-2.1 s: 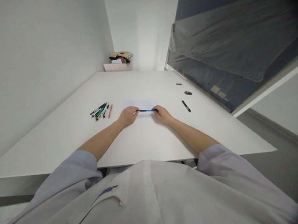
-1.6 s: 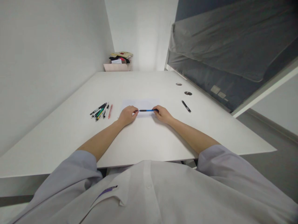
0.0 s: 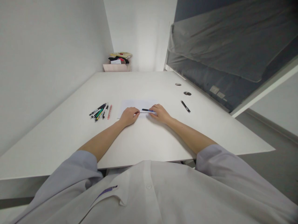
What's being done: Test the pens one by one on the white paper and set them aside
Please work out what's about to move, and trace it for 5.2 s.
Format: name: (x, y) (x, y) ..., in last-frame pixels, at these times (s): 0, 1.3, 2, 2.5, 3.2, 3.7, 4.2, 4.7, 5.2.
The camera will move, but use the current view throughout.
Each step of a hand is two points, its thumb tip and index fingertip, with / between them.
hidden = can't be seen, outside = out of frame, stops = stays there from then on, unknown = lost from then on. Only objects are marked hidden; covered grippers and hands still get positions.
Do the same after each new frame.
left hand: (139, 114)/(140, 114) (138, 114)/(139, 113) (138, 114)/(135, 109) (138, 116)/(132, 109) unknown
right hand: (150, 114)/(148, 112) (150, 114)/(149, 115) (155, 112)/(155, 108) (153, 116)/(154, 109) (153, 116)/(155, 110) (154, 116)/(155, 110) (154, 116)/(152, 113) stops

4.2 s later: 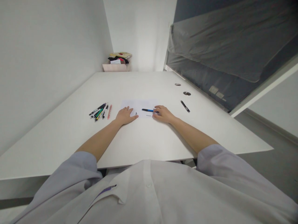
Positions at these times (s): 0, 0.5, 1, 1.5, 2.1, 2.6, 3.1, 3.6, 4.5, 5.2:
left hand: (138, 116)/(132, 109) (138, 116)/(132, 109) (137, 116)/(132, 109) (146, 122)/(149, 115) (142, 118)/(142, 119) (141, 115)/(141, 117) (140, 115)/(141, 117) (143, 115)/(143, 117) (138, 111)/(138, 111) (139, 113)/(140, 112)
right hand: (153, 115)/(152, 113) (154, 115)/(152, 112) (154, 114)/(152, 113) (152, 115)/(151, 115) (154, 113)/(152, 115) (152, 114)/(150, 115) stops

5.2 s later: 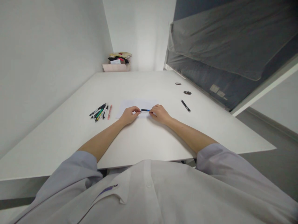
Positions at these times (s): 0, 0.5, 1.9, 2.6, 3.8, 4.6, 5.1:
blue and black pen: (149, 110) (149, 110) (150, 110) (154, 108) (149, 110) stops
thin ink refill: (146, 113) (145, 113) (139, 109) (137, 108) hidden hidden hidden
left hand: (139, 113)/(140, 112) (140, 114)/(142, 112) (136, 110)/(137, 111) (133, 109)/(134, 110) (140, 111)/(141, 110) (141, 113)/(140, 112) (140, 113)/(140, 113)
right hand: (151, 113)/(149, 115) (150, 113)/(148, 114) (152, 109)/(149, 108) (156, 108)/(153, 109) (151, 112)/(147, 110) stops

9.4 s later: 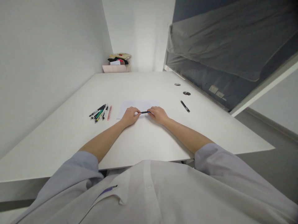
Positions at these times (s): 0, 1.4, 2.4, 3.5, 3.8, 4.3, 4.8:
blue and black pen: (148, 112) (149, 106) (162, 106) (165, 105) (156, 110) (151, 108) (151, 109)
small pen tip cone: (140, 113) (139, 109) (154, 111) (154, 108) (145, 111) (141, 112) (141, 113)
right hand: (149, 113)/(146, 113) (159, 99)/(154, 103) (154, 108)/(156, 109) (155, 105)/(157, 108) (148, 109)/(148, 111) (157, 97)/(147, 110) (159, 96)/(149, 109)

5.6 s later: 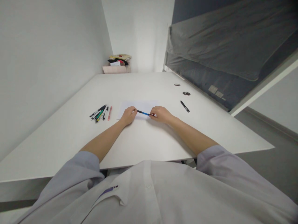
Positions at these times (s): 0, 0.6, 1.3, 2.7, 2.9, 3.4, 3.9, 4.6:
blue and black pen: (146, 114) (178, 103) (182, 107) stops
small pen tip cone: (136, 111) (174, 97) (178, 102) stops
left hand: (136, 111)/(138, 112) (136, 111)/(137, 111) (136, 112)/(137, 113) (136, 113)/(137, 113) (136, 113)/(137, 113) (136, 113)/(137, 113) (136, 115)/(136, 113) (138, 116)/(137, 110)
right hand: (150, 116)/(150, 118) (180, 105)/(180, 106) (185, 109)/(185, 110) (189, 105)/(187, 105) (185, 107)/(185, 106) (184, 107)/(185, 106) (176, 103)/(174, 102) (160, 113)/(158, 111)

